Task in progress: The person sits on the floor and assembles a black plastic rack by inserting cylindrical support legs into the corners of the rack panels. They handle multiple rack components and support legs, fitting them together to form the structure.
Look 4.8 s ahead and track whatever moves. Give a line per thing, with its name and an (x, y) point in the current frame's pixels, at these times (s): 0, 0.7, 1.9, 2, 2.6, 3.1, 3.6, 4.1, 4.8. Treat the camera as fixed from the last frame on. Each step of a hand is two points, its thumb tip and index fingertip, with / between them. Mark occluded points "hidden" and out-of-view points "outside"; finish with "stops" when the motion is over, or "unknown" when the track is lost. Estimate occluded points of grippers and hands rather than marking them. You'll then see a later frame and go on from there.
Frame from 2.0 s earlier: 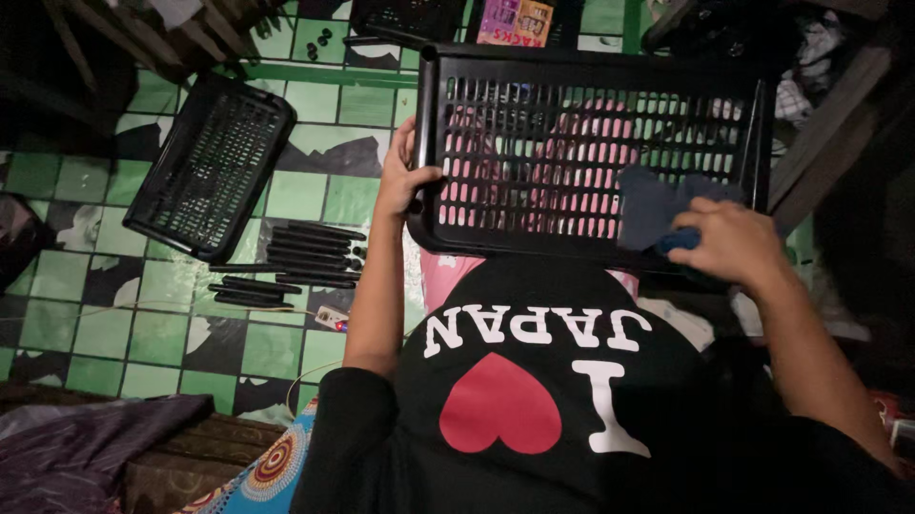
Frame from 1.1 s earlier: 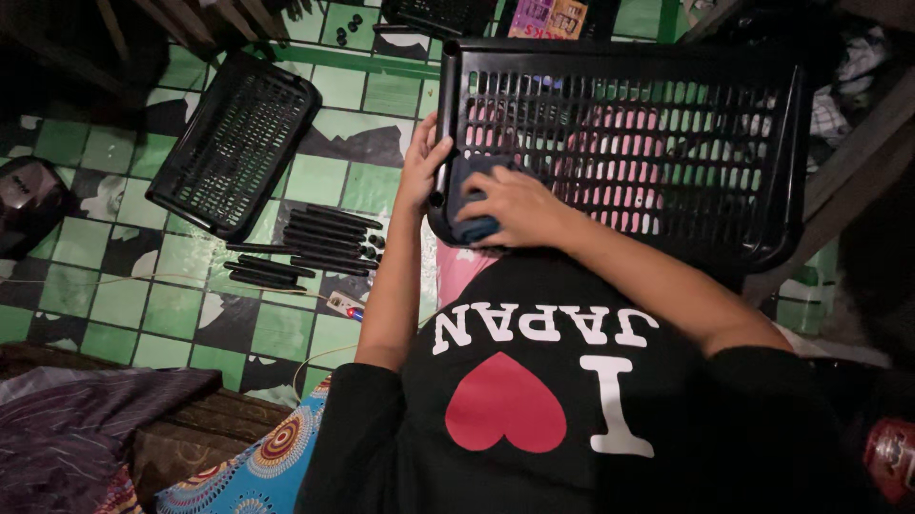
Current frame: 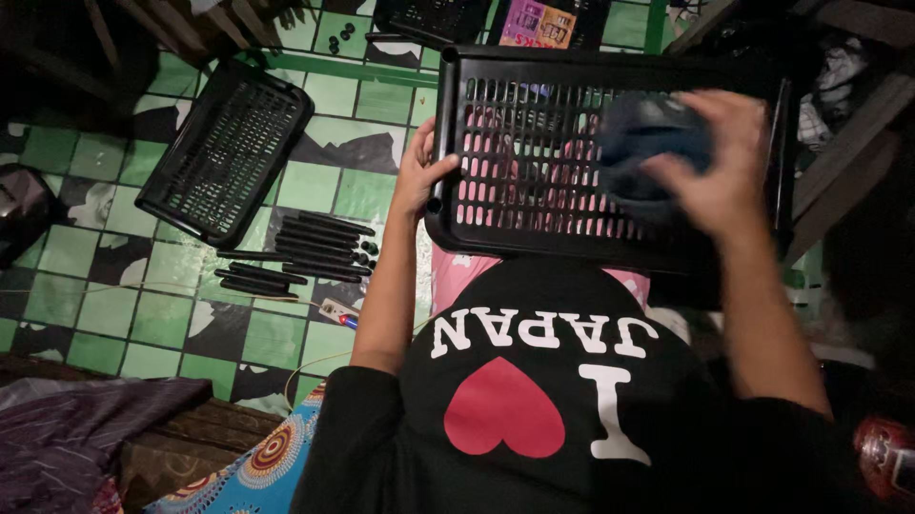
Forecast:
black slotted plastic rack panel: (608, 157) (606, 149) (613, 155) (613, 156) (614, 43) (561, 119) (571, 145) (567, 157) (586, 150)
dark blue cloth: (653, 154) (718, 125) (854, 119) (864, 119) outside outside (564, 203) (482, 79) (449, 46)
left hand: (454, 158)/(439, 118) (450, 159)/(432, 113) (434, 175)/(450, 147) (439, 176)/(456, 153) (407, 115)/(413, 75) (360, 90)/(376, 118) (408, 109)/(418, 121) (391, 111)/(417, 125) (393, 91)/(430, 96)
right hand: (640, 181)/(673, 116) (686, 150)/(728, 100) (852, 124)/(888, 108) (874, 125)/(885, 97) outside (744, 22)/outside (559, 239)/(532, 189) (491, 121)/(488, 61) (458, 89)/(457, 25)

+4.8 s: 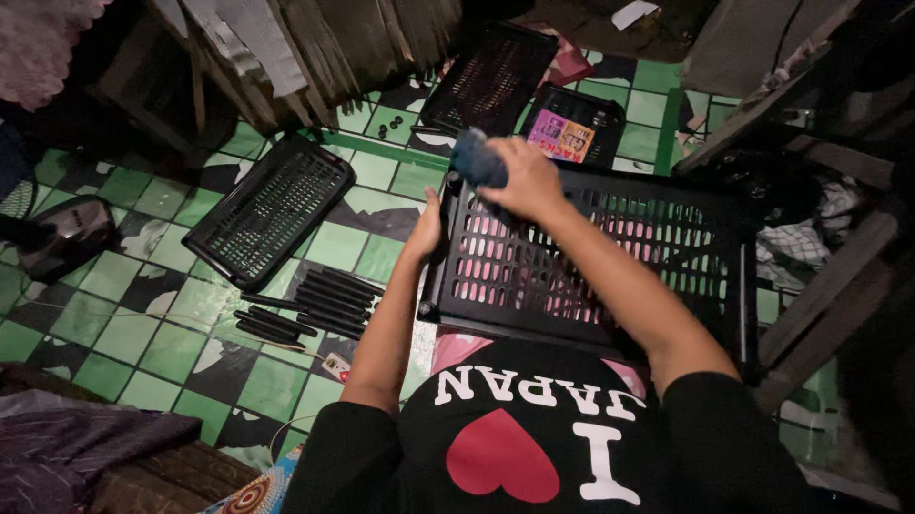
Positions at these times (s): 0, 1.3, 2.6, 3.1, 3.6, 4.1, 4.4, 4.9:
dark blue cloth: (479, 161) (710, 212) (536, 208) (499, 287) (490, 183) (462, 304) (479, 234) (477, 280)
left hand: (426, 189)/(456, 196) (434, 191)/(450, 207) (445, 199)/(457, 218) (438, 193)/(461, 214) (440, 191)/(457, 219) (436, 186)/(452, 214) (439, 187)/(469, 204) (453, 196)/(465, 208)
right hand: (482, 194)/(487, 147) (706, 225)/(740, 191) (551, 236)/(554, 188) (527, 322)/(500, 282) (496, 208)/(501, 158) (488, 334)/(463, 296) (498, 251)/(489, 199) (495, 305)/(479, 263)

